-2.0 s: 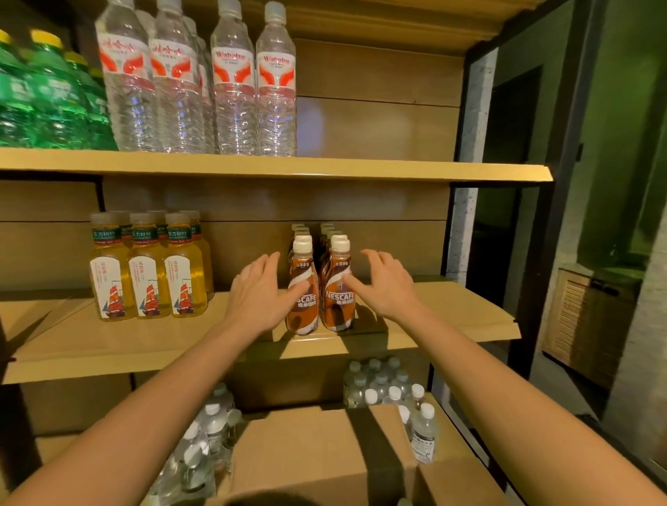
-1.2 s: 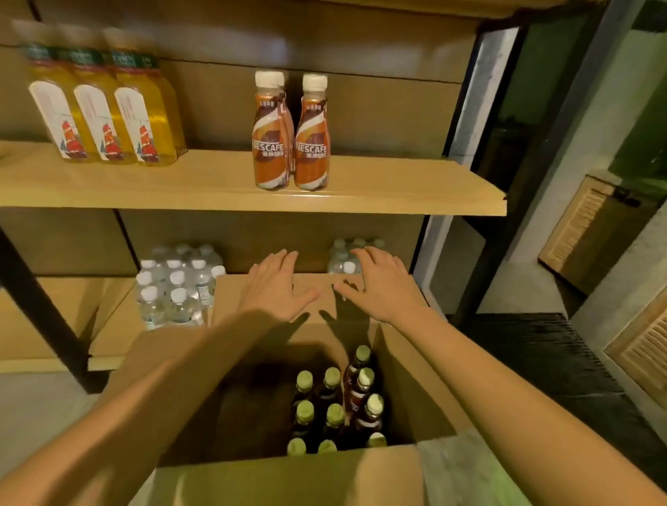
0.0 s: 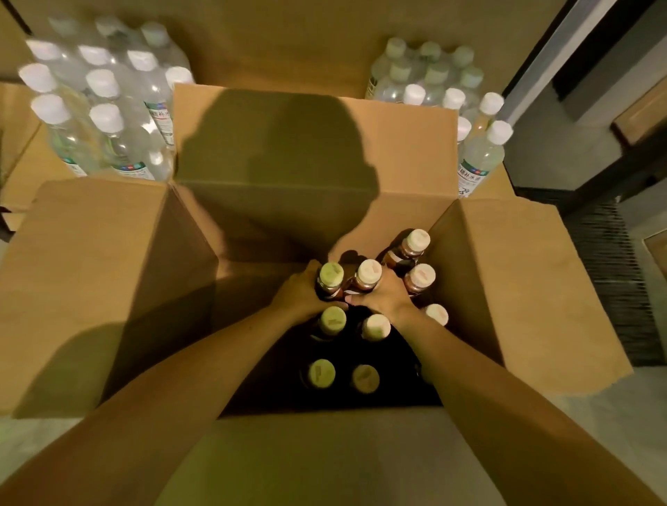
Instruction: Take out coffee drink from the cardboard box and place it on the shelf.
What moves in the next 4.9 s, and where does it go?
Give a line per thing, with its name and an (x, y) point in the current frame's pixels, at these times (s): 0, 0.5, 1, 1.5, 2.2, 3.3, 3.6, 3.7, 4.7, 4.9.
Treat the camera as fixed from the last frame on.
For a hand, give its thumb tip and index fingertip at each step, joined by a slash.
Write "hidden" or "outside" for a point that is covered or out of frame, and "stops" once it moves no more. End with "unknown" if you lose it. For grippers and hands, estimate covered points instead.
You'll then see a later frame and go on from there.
Nescafe coffee bottle: (329, 284) (318, 264) (330, 168) hidden outside outside outside stops
Nescafe coffee bottle: (364, 283) (368, 268) (433, 180) hidden outside outside outside stops
left hand: (348, 307)/(325, 274) (338, 275)/(320, 253) (367, 164)/(325, 124) unknown
right hand: (344, 298)/(355, 272) (348, 272)/(362, 254) (408, 163)/(435, 132) unknown

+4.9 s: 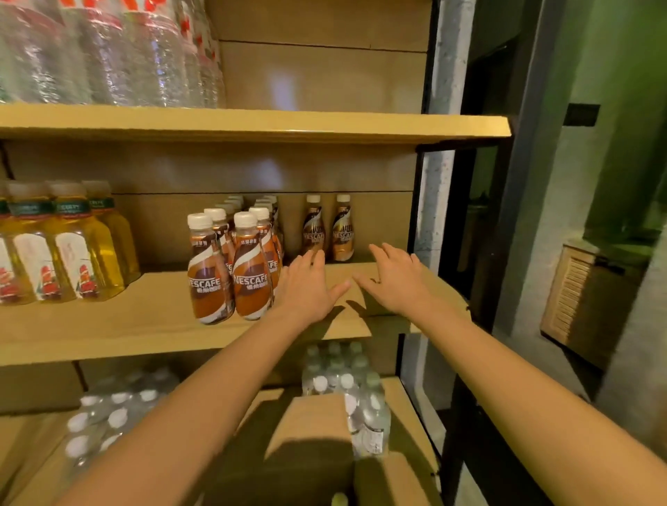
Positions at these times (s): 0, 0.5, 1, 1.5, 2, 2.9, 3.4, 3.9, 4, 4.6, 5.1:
Nescafe coffee bottle: outside outside outside outside outside (249, 368) (323, 252) (320, 240) (321, 240) (314, 238) (315, 241)
Nescafe coffee bottle: outside outside outside outside outside (305, 363) (369, 251) (351, 238) stops
left hand: (349, 277)/(321, 244) (263, 405)/(244, 350) outside outside outside (272, 334)/(270, 326) (343, 218)/(330, 223) (332, 216)/(322, 231) (331, 219)/(323, 235) (327, 214)/(313, 215) (325, 227)/(308, 237)
right hand: (353, 272)/(370, 242) (299, 407)/(327, 362) outside outside outside (284, 331)/(300, 340) (345, 221)/(359, 232) (342, 217)/(355, 235) (350, 226)/(355, 240) (349, 241)/(355, 248) (341, 223)/(358, 239)

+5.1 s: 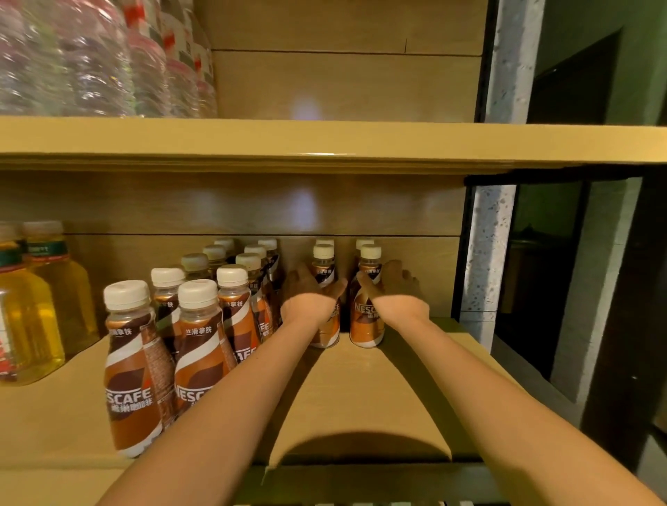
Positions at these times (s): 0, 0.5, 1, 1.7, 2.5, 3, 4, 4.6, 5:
Nescafe coffee bottle: outside outside outside outside outside outside outside (316, 344) (338, 315)
Nescafe coffee bottle: outside outside outside outside outside outside outside (388, 336) (389, 313)
left hand: (337, 287)/(316, 296) (339, 353)/(297, 294) outside outside outside outside outside (352, 281)/(335, 286) (357, 277)/(337, 299)
right hand: (361, 282)/(384, 302) (363, 332)/(392, 291) outside outside outside outside outside (351, 280)/(378, 289) (372, 274)/(397, 297)

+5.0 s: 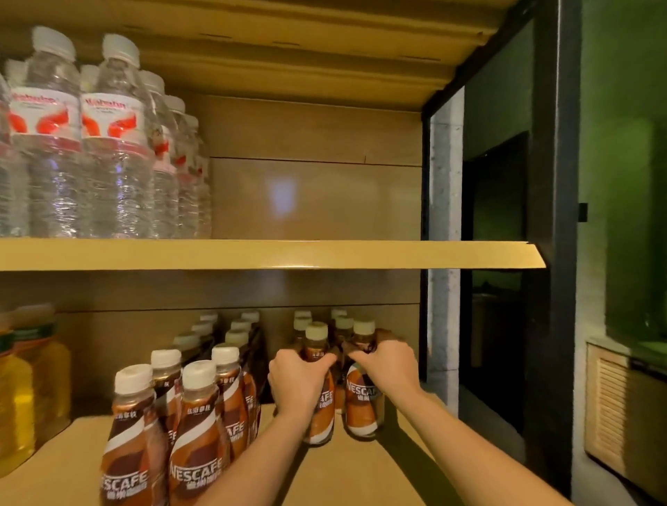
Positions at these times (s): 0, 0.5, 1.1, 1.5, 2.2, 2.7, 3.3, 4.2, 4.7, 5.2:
Nescafe coffee bottle: (318, 384) (304, 385) (303, 334) stops
Nescafe coffee bottle: (363, 380) (347, 382) stops
left hand: (334, 348)/(317, 369) (316, 354)/(306, 369) (317, 358)/(291, 369) (329, 441)/(280, 373) outside outside outside outside outside outside
right hand: (346, 344)/(369, 365) (336, 357)/(349, 375) (341, 345)/(366, 373) (331, 432)/(357, 370) outside outside outside outside outside outside

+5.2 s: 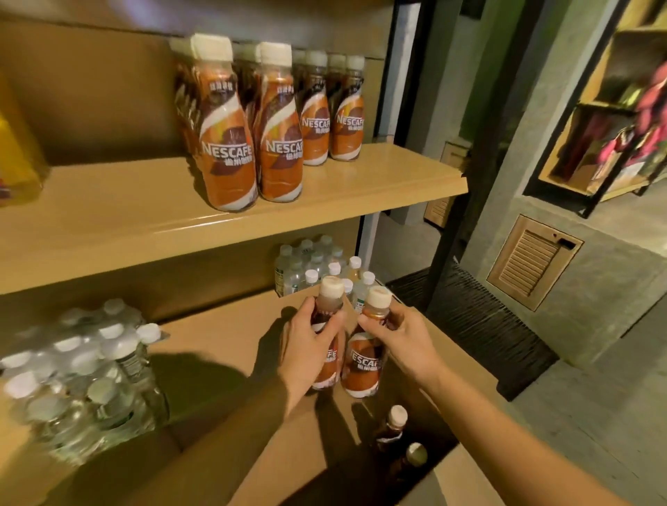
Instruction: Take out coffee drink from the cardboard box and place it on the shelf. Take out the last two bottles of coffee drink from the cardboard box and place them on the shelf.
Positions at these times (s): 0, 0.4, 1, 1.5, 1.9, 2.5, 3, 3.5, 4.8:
Nescafe coffee bottle: (326, 334) (345, 248) (358, 127) (333, 127) (331, 127) (326, 128) (324, 99) stops
Nescafe coffee bottle: (367, 343) (401, 248) (398, 125) (372, 124) (367, 125) (361, 126) stops
left hand: (344, 311)/(336, 295) (370, 204)/(360, 193) (395, 71)/(362, 72) (354, 83)/(343, 85) (353, 86)/(340, 86) (351, 92)/(336, 85) (385, 101)/(342, 41) (412, 226)/(379, 168) (379, 424)/(372, 379)
right hand: (358, 319)/(360, 309) (395, 207)/(390, 194) (397, 77)/(389, 72) (367, 84)/(367, 81) (365, 85)/(366, 76) (361, 88)/(362, 78) (377, 100)/(385, 68) (407, 214)/(413, 176) unknown

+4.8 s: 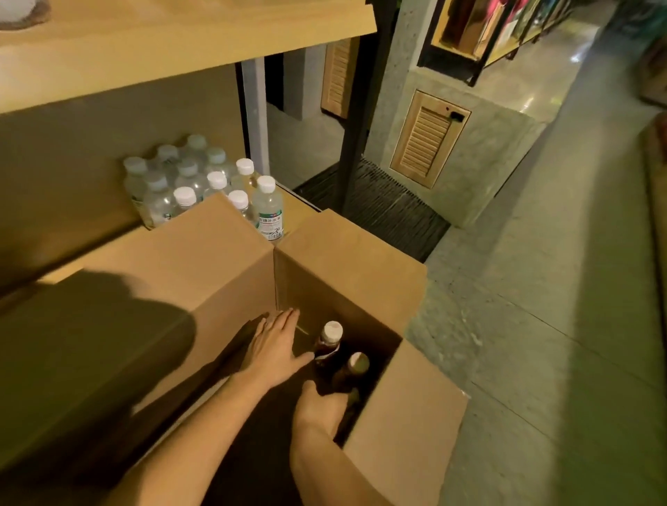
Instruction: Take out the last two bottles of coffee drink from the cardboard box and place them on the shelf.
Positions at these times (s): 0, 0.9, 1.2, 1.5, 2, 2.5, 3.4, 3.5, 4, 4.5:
Nescafe coffee bottle: (327, 345) (331, 341) (305, 336) (277, 329) (257, 295) outside outside outside outside outside
Nescafe coffee bottle: (352, 371) (356, 363) (358, 361) (354, 342) (357, 268) outside outside outside outside outside
left hand: (315, 347)/(298, 302) (341, 350)/(332, 329) (321, 342)/(307, 326) (296, 320)/(277, 306) (285, 252)/(266, 227) outside outside outside outside outside

